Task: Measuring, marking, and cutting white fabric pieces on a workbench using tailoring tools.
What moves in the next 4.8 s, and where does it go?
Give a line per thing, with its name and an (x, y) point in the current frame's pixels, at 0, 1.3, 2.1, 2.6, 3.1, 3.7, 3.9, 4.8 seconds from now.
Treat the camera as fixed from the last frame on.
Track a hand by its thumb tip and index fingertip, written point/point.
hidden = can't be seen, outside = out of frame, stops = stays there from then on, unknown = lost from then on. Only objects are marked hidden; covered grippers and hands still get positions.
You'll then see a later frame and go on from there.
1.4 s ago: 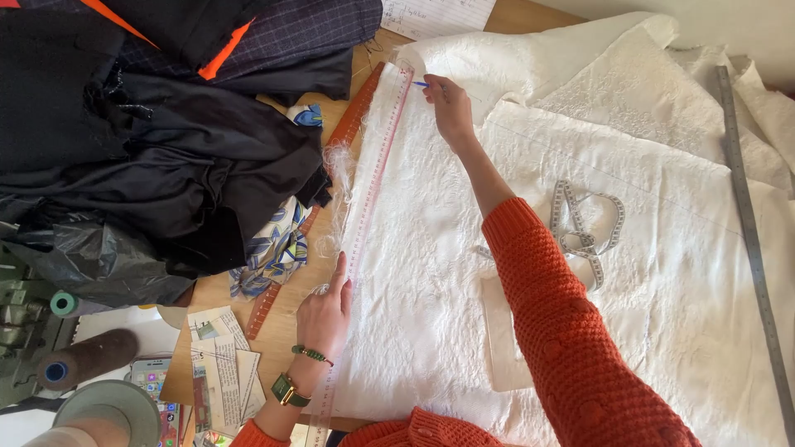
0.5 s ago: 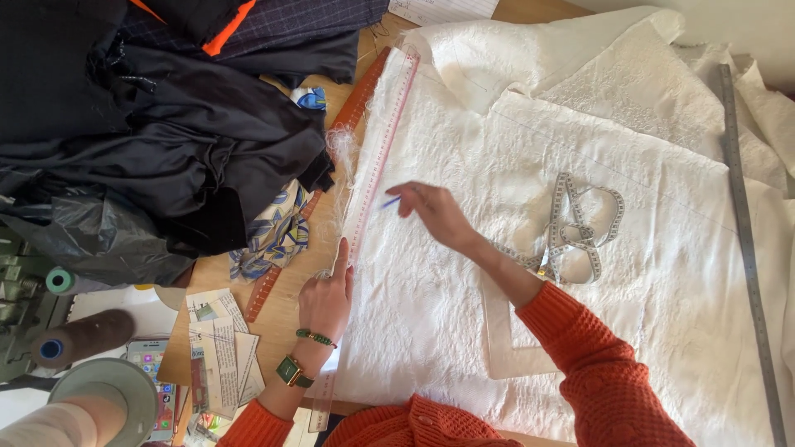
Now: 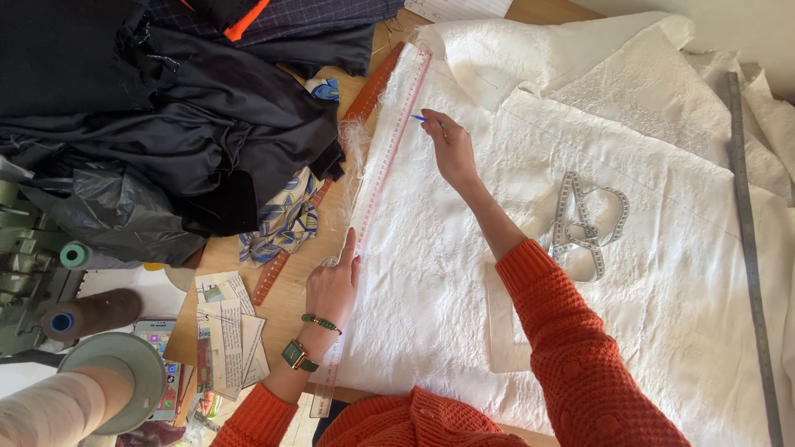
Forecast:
clear ruler with red markings: (369, 223) (359, 235) (347, 267) (267, 332) (549, 381) (610, 332) (587, 299) (568, 297)
blue pen: (421, 119) (409, 177) (445, 374) (472, 428) outside outside (640, 435) outside
long steel ruler: (749, 255) (749, 255) (749, 255) (749, 255) (749, 255) (749, 255) (749, 255) (793, 387)
left hand: (359, 260)/(353, 230) (354, 277)/(349, 247) (341, 318)/(334, 288) (304, 412)/(276, 390) outside (616, 408)/(606, 394) (599, 397)/(583, 364) (589, 398)/(609, 388)
right hand: (432, 118)/(423, 110) (423, 182)/(413, 170) (438, 378)/(420, 379) (468, 437)/(458, 415) outside outside (634, 441)/(637, 426) outside

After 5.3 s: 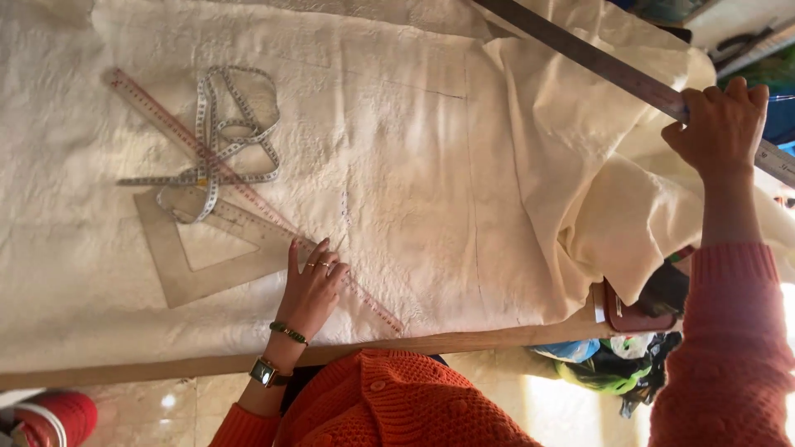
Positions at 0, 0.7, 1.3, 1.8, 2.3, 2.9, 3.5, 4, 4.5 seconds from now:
clear ruler with red markings: (255, 201) (255, 204) (255, 203) (252, 205) (242, 203) (255, 217) stops
blue pen: (523, 248) (414, 212) (367, 232) (386, 243) (409, 337) (426, 319) (426, 316) (428, 313) (413, 283)
long steel ruler: (658, 94) (528, 133) stops
left hand: (331, 290)/(345, 272) (342, 279)/(344, 255) (344, 283)/(344, 257) (342, 284)/(345, 257) (400, 313)/(405, 304) (411, 310)/(406, 298) (416, 307)/(405, 294) (367, 275)/(351, 250) (365, 271)/(350, 242)
right hand: (686, 122)/(693, 109) (436, 190)/(396, 201) (350, 224)/(356, 229) (370, 233)/(373, 244) (391, 322)/(385, 321) (411, 317)/(404, 315) (413, 315)/(404, 311) (414, 310)/(401, 292) (404, 283)/(402, 280)

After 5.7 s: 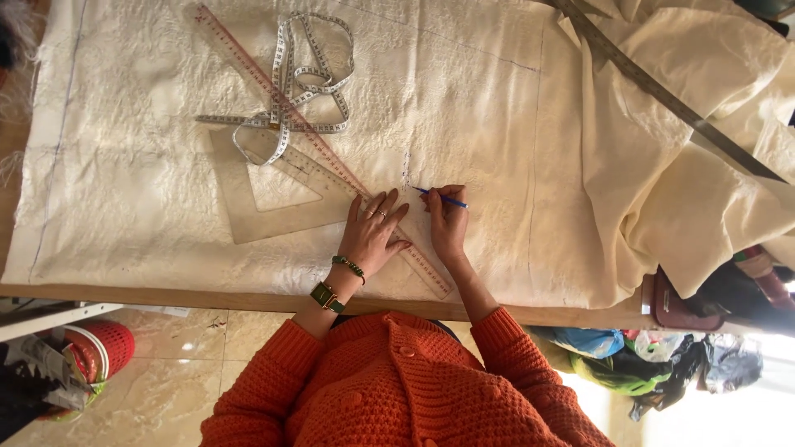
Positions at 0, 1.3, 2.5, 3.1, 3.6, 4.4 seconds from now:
clear ruler with red markings: (320, 151) (315, 144) (315, 145) (316, 145) (316, 145) (311, 133)
blue pen: (441, 197) (432, 198) (432, 198) (433, 198) (434, 197) (415, 247)
right hand: (433, 192)/(438, 191) (425, 195)/(425, 189) (425, 194)/(424, 192) (426, 195)/(424, 194) (429, 192)/(425, 189) (410, 250)/(411, 235)

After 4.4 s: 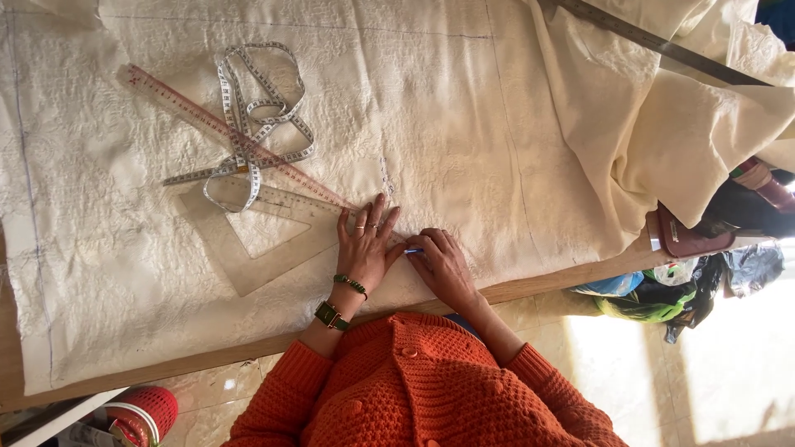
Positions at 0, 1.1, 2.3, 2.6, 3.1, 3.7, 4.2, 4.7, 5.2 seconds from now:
clear ruler with red markings: (280, 168) (284, 169) (288, 178) (288, 177) (287, 178) (271, 171) (282, 170) (285, 169) (271, 132)
blue pen: (414, 251) (411, 253) (420, 203) (419, 201) (426, 201) (419, 276) (409, 260) (409, 268) (411, 189)
left hand: (407, 246)/(397, 209) (404, 245)/(397, 209) (404, 252)/(396, 215) (404, 252)/(396, 216) (405, 252)/(397, 215) (398, 251)/(381, 209) (192, 304)/(141, 294) (116, 349)/(73, 349) (272, 311)/(240, 287)
right hand: (409, 255)/(406, 241) (403, 260)/(404, 240) (418, 193)/(404, 205) (419, 193)/(406, 204) (428, 196)/(411, 198) (425, 267)/(415, 259) (396, 267)/(399, 243) (391, 265)/(386, 239) (400, 192)/(401, 164)

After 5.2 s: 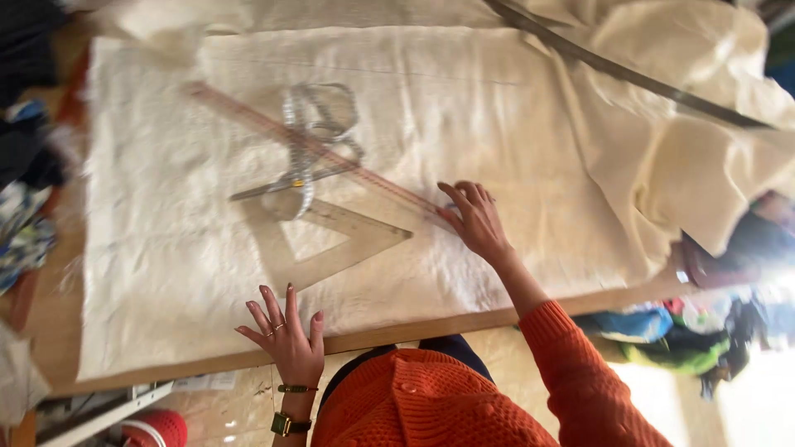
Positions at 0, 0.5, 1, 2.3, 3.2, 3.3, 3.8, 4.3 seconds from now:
blue pen: (450, 207) (464, 210) (379, 313) hidden hidden hidden hidden hidden
long steel ruler: (621, 72) (621, 72) (621, 72) (621, 72) (654, 64) (648, 70) (651, 13) outside
large white fabric: (435, 174) (435, 174) (435, 174) (435, 174) (435, 174) (435, 174) (435, 174) (497, 132)
left hand: (317, 313)/(290, 288) (406, 287)/(391, 262) (372, 321)/(370, 321) outside (555, 214)/(547, 181) (553, 210)/(545, 178) (509, 134)/(516, 108) (514, 9)/outside
right hand: (440, 210)/(441, 186) (470, 210)/(464, 207) (382, 324)/(372, 318) (311, 331)/(300, 316) (744, 123)/(746, 108) (716, 111)/(717, 101) (729, 62)/(742, 51) outside

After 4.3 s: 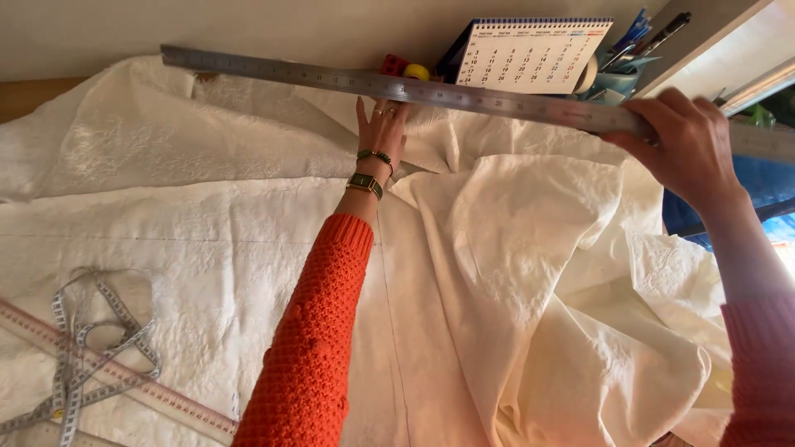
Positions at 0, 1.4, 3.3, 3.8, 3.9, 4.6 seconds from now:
long steel ruler: (497, 103) (431, 112) stops
large black tailor's scissors: hidden (443, 143) (422, 94) (325, 179) (314, 197) outside
large white fabric: (385, 273) (367, 281) (355, 283) (360, 345) (360, 345) (354, 330)
left hand: (399, 137)/(412, 98) (372, 232)/(374, 233) (377, 219)/(371, 187) (384, 185)/(389, 185) (368, 201)/(382, 206) (347, 220)/(353, 226)
right hand: (606, 135)/(626, 107) (441, 174)/(453, 169) (412, 41)/(414, 39) (340, 219)/(315, 153) (361, 223)/(341, 166) outside

